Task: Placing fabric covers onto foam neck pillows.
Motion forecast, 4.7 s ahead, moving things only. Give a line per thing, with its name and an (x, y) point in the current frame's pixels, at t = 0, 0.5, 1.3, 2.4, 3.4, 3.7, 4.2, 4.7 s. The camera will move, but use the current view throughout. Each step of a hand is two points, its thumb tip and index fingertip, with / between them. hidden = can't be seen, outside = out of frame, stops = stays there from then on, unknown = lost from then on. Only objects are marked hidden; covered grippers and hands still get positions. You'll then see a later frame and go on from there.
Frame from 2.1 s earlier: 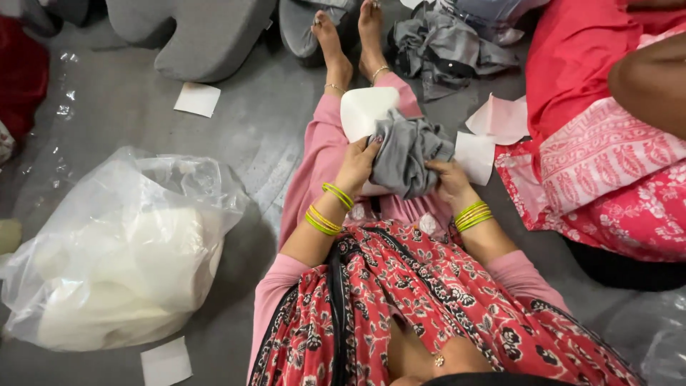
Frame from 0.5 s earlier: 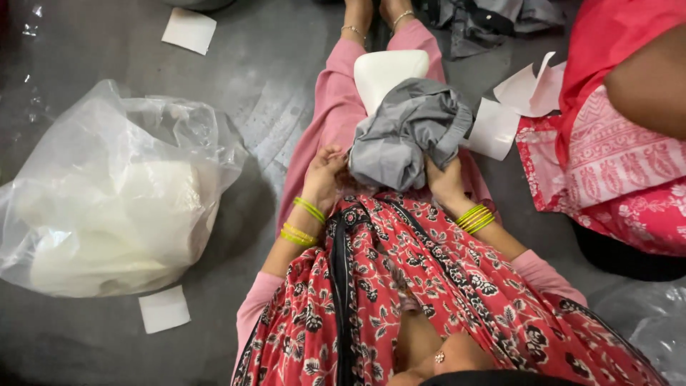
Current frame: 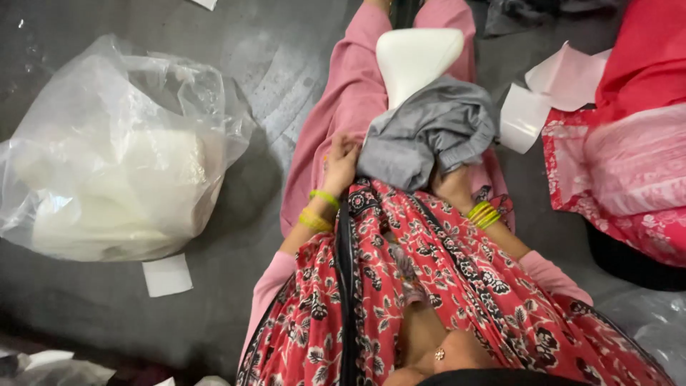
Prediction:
white foam neck pillow: (413, 86) (421, 79) (423, 75) (423, 117) (422, 81) (421, 76) (415, 80) (409, 81)
gray fabric pillow cover: (427, 133) (426, 121) (423, 123) (440, 187) (432, 147) (428, 142) (427, 133) (438, 111)
left hand: (358, 147)/(354, 137) (373, 120)/(382, 120) (385, 117)/(390, 114) (400, 171)/(391, 161) (417, 101)/(423, 103) (415, 110)/(421, 108) (398, 90)/(407, 95) (397, 90)/(401, 105)
right hand: (436, 165)/(434, 158) (482, 124)/(488, 129) (444, 104)/(462, 79) (459, 140)/(456, 125) (431, 108)/(418, 106) (435, 85)/(428, 91) (492, 39)/(474, 38) (476, 29)/(475, 30)

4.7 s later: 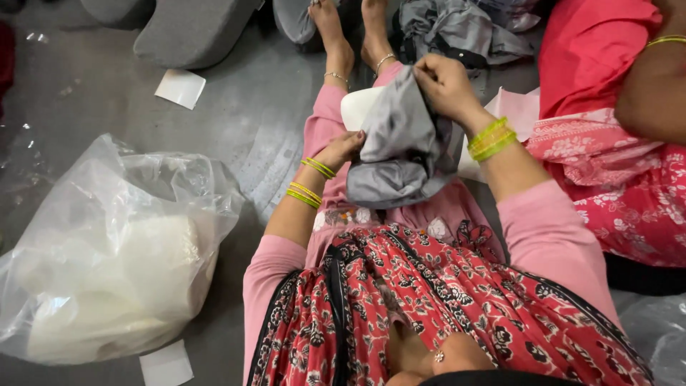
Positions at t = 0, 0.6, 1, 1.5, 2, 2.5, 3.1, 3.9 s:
white foam neck pillow: (371, 123) (374, 115) (379, 119) (383, 135) (380, 127) (385, 129) (373, 138) (379, 127)
gray fabric pillow cover: (400, 145) (389, 153) (394, 162) (399, 200) (393, 179) (406, 191) (403, 163) (399, 165)
left hand: (361, 133)/(369, 145) (364, 126)/(367, 123) (358, 130)/(374, 127) (376, 166)/(387, 148) (369, 142)/(379, 126) (384, 162)/(400, 138) (382, 160)/(392, 153) (370, 151)/(377, 140)
right hand: (412, 75)/(412, 75) (405, 123)/(396, 88) (418, 139)/(398, 120) (399, 174)/(396, 159) (404, 135)/(398, 130) (412, 87)/(413, 96) (415, 99)/(412, 90) (415, 138)/(404, 131)

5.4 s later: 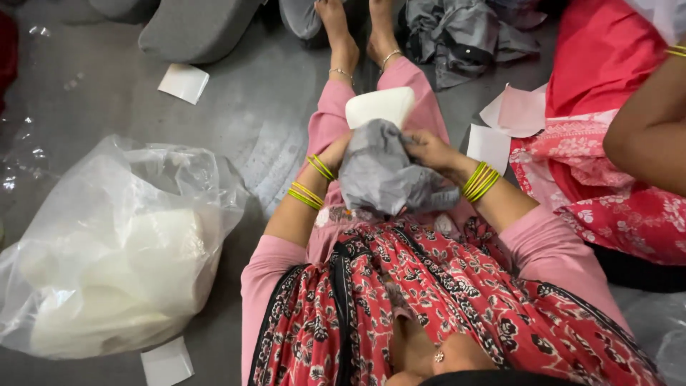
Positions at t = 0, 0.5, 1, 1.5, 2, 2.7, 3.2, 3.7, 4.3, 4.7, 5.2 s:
white foam neck pillow: (384, 123) (384, 127) (401, 143) (389, 169) (375, 174) (383, 173) (371, 187) (376, 191) (371, 186) (370, 187) (385, 192)
gray fabric pillow cover: (390, 172) (390, 162) (406, 168) (400, 198) (390, 197) (397, 196) (387, 211) (395, 217) (391, 214) (389, 218) (394, 208)
left hand: (370, 139)/(380, 131) (358, 127)/(364, 104) (376, 139)/(388, 124) (371, 183)/(371, 177) (346, 177)/(349, 164) (369, 180)/(371, 173) (356, 200)/(365, 198) (361, 205)/(361, 194) (354, 204)/(358, 195) (362, 206)/(368, 202) (371, 190)/(383, 174)
right hand: (396, 153)/(386, 148) (395, 141)/(388, 134) (421, 122)/(416, 108) (399, 161)/(392, 147) (394, 166)/(386, 164) (403, 167)/(396, 163) (385, 179)/(379, 182) (402, 185)/(392, 186) (396, 179)/(386, 180) (390, 187)/(371, 180) (398, 184)/(387, 183)

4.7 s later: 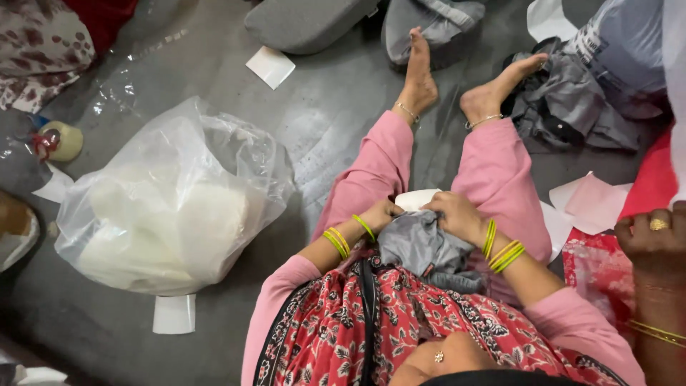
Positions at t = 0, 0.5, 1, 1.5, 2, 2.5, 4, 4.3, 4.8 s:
white foam neck pillow: (418, 212) (428, 221) (428, 224) (434, 228) (424, 224) hidden (438, 217) stops
gray fabric pillow cover: (427, 247) (432, 239) (428, 244) (426, 250) (425, 242) (431, 225) (446, 173) (444, 176) (441, 176)
left hand: (403, 227)/(410, 225) (416, 214)/(431, 204) (414, 222)/(427, 221) (421, 226)/(440, 220) (404, 221)/(423, 220) (415, 214)/(429, 201) (426, 191)/(423, 183) (433, 199)/(426, 187) (426, 198)/(426, 191)
right hand: (439, 219)/(423, 206) (443, 218)/(432, 214) (450, 227)/(447, 222) (455, 239)/(449, 231) (450, 219)/(448, 210) (458, 176)/(464, 181) (450, 193)/(477, 178) (447, 196)/(472, 181) (465, 196)/(465, 205)

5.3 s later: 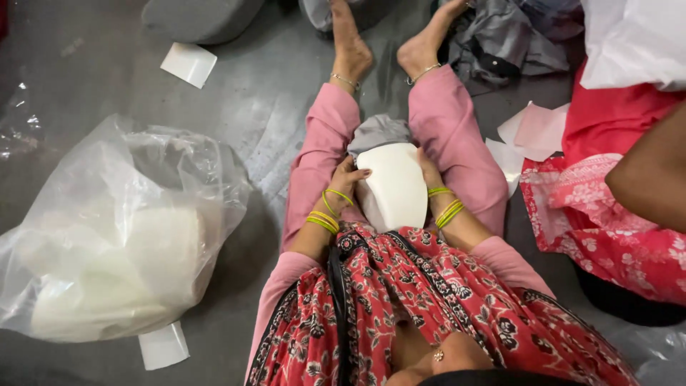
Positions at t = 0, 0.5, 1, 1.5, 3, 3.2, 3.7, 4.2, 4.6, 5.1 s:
white foam neck pillow: (392, 184) (392, 189) (398, 191) (392, 181) (393, 195) (392, 195) (397, 198) (403, 174) (403, 183) (394, 187)
gray fabric pillow cover: (381, 134) (383, 143) (386, 144) (379, 135) (387, 147) (379, 147) (384, 151) (408, 125) (405, 120) (395, 133)
left hand: (368, 172)/(368, 154) (377, 175)/(370, 157) (379, 170)/(372, 163) (381, 182)/(367, 159) (371, 178)/(370, 163) (372, 188)/(370, 172) (381, 198)/(376, 176) (391, 189)/(368, 150) (373, 186)/(372, 165) (369, 159)/(360, 168)
right hand: (421, 148)/(397, 154) (398, 163)/(400, 154) (405, 166)/(404, 153) (415, 149)/(412, 153) (400, 170)/(401, 146) (406, 185)/(398, 155) (413, 190)/(407, 160) (395, 175)/(402, 162) (427, 165)/(434, 146) (403, 157)/(409, 150)

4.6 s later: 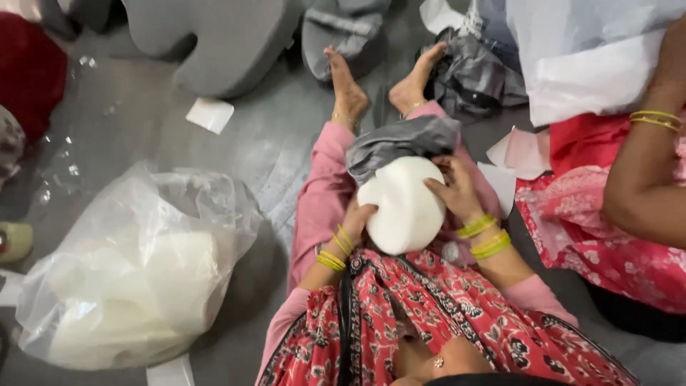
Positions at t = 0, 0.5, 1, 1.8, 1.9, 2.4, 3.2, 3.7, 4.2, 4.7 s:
white foam neck pillow: (403, 202) (396, 207) (397, 204) (401, 204) (401, 208) (399, 208) (397, 211) (396, 214) (395, 219) (387, 200)
gray fabric pillow cover: (401, 143) (394, 155) (393, 152) (401, 152) (401, 157) (396, 161) (393, 168) (391, 174) (391, 176) (373, 158)
left hand: (374, 206)/(373, 186) (371, 181)/(362, 190) (376, 185)/(368, 182) (381, 200)/(377, 181) (383, 197)/(380, 178) (383, 198)/(379, 184) (386, 218)/(375, 194) (383, 214)/(368, 203) (388, 219)/(376, 207) (382, 205)/(367, 180)
right hand: (424, 184)/(430, 166) (403, 178)/(409, 171) (410, 174)/(403, 179) (410, 190)/(419, 184) (414, 186)/(418, 184) (407, 190)/(416, 182) (406, 212)/(409, 196) (404, 204)/(418, 198) (403, 206)/(410, 202) (404, 198)/(403, 181)

